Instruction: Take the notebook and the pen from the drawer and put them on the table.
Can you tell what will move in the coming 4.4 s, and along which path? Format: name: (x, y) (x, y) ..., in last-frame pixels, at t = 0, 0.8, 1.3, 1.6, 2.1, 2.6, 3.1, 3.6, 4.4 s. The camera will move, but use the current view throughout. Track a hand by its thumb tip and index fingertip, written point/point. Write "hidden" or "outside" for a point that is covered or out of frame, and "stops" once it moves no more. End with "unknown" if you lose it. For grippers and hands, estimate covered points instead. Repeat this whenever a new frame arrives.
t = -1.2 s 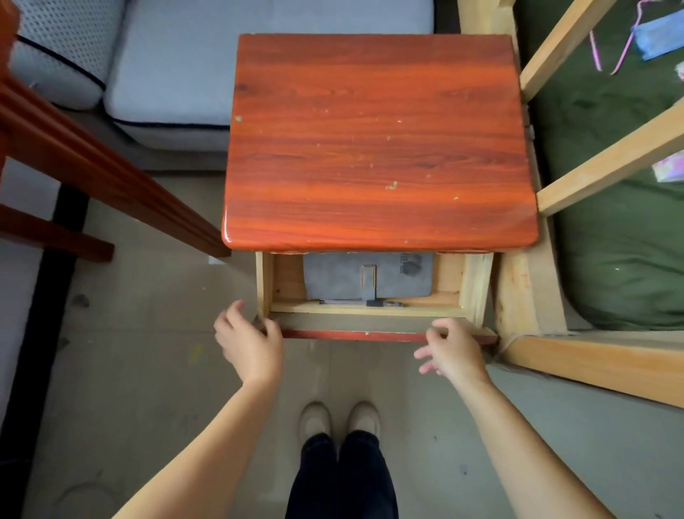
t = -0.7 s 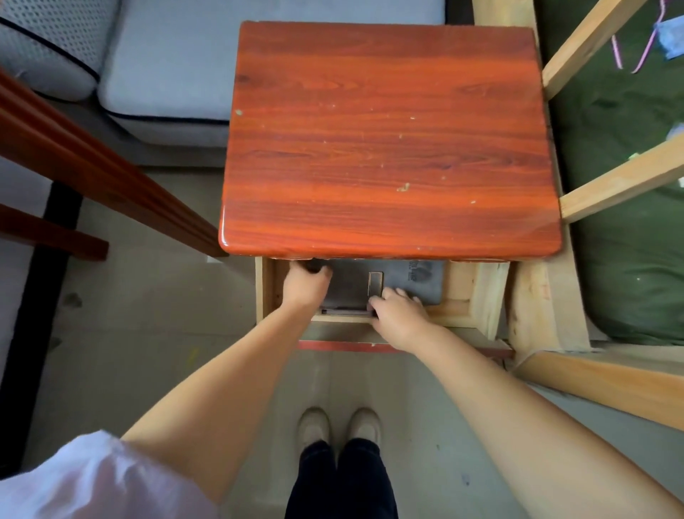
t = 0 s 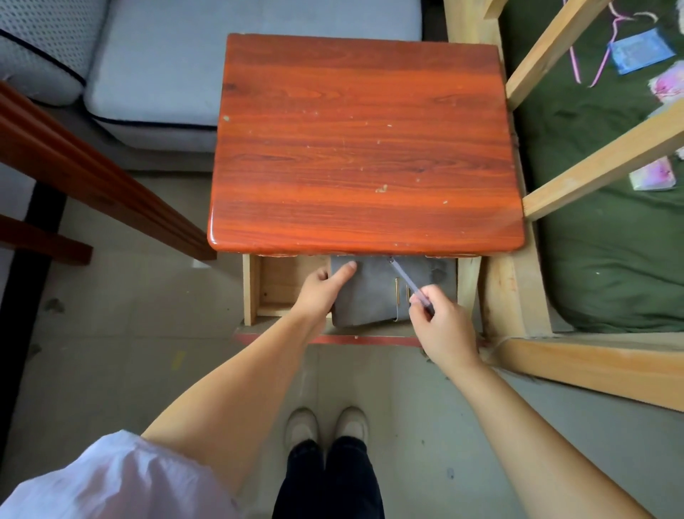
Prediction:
gray ring-bound notebook: (387, 289) (328, 418) (344, 339) (348, 280) (282, 362) hidden hidden hidden hidden
pen: (413, 287) (429, 361) (437, 319) (422, 265) (444, 268) hidden hidden hidden hidden
wooden drawer with red front: (360, 300) (360, 300) (370, 278) hidden hidden hidden hidden hidden hidden
left hand: (354, 264)/(350, 272) (325, 406)/(331, 397) (321, 341)/(348, 322) (327, 284)/(352, 268) (256, 357)/(258, 349) unknown
right hand: (417, 299)/(415, 302) (411, 357)/(407, 349) (415, 308)/(408, 301) (403, 268)/(404, 244) (426, 239)/(391, 228) unknown

